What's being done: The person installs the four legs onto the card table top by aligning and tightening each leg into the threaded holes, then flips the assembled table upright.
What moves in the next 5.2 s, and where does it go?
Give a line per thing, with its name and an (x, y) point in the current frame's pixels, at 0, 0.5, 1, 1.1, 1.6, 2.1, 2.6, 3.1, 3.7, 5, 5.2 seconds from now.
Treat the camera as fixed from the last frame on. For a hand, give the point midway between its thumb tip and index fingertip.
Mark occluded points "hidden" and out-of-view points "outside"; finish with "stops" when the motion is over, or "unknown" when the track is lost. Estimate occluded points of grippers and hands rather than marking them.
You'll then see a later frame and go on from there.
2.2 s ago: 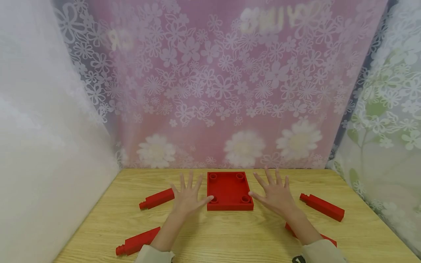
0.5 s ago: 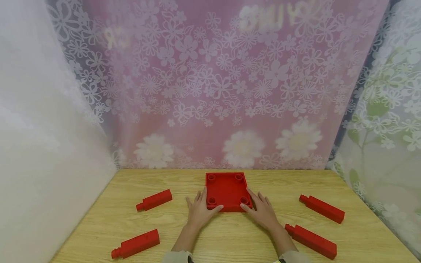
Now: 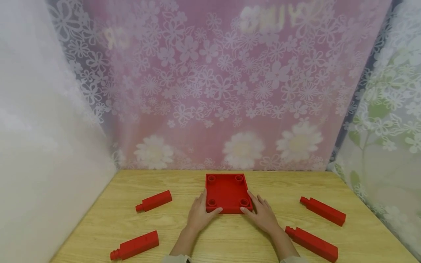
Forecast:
red square table top: (228, 194) (227, 194) (227, 197) (227, 198) (227, 201) (228, 205) (228, 208) (229, 209) (229, 212) (229, 221) (229, 222)
left hand: (218, 197) (218, 197) (218, 201) (218, 203) (217, 207) unknown

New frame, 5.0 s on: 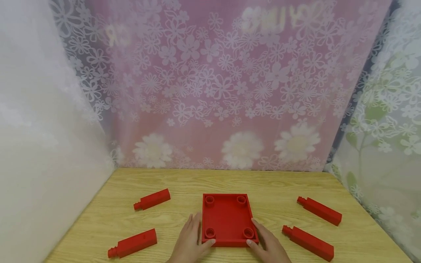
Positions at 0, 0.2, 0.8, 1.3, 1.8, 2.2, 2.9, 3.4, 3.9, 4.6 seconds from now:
red table leg: (134, 243) (134, 243) (134, 243) (139, 241) (151, 225) (165, 211) (185, 195) (195, 186) (204, 183) (210, 186)
left hand: (212, 223) (198, 217) (160, 235) (157, 237) (169, 219) (181, 205) (198, 185) (206, 177) (212, 172) (215, 175)

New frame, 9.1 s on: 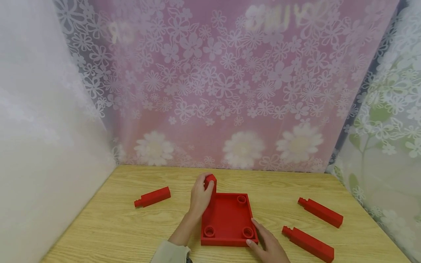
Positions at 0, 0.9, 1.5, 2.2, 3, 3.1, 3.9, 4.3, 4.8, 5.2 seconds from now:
red table leg: (153, 197) (153, 197) (153, 197) (153, 197) (153, 197) (153, 197) (153, 197) (153, 197) (155, 198) (163, 194)
left hand: (217, 177) (216, 177) (216, 177) (216, 178) (216, 178) (216, 178) (176, 186) (171, 192) (171, 192) (176, 188)

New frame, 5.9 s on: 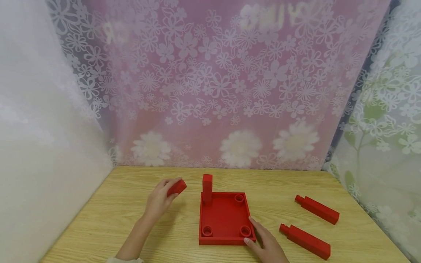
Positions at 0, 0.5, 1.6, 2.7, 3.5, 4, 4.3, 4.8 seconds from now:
red table leg: (171, 192) (179, 191) (205, 188) (227, 183) (235, 180) (238, 182) (240, 184) (242, 186)
left hand: (184, 187) (193, 184) (216, 183) (236, 175) (241, 171) (243, 171) (245, 173) (247, 175)

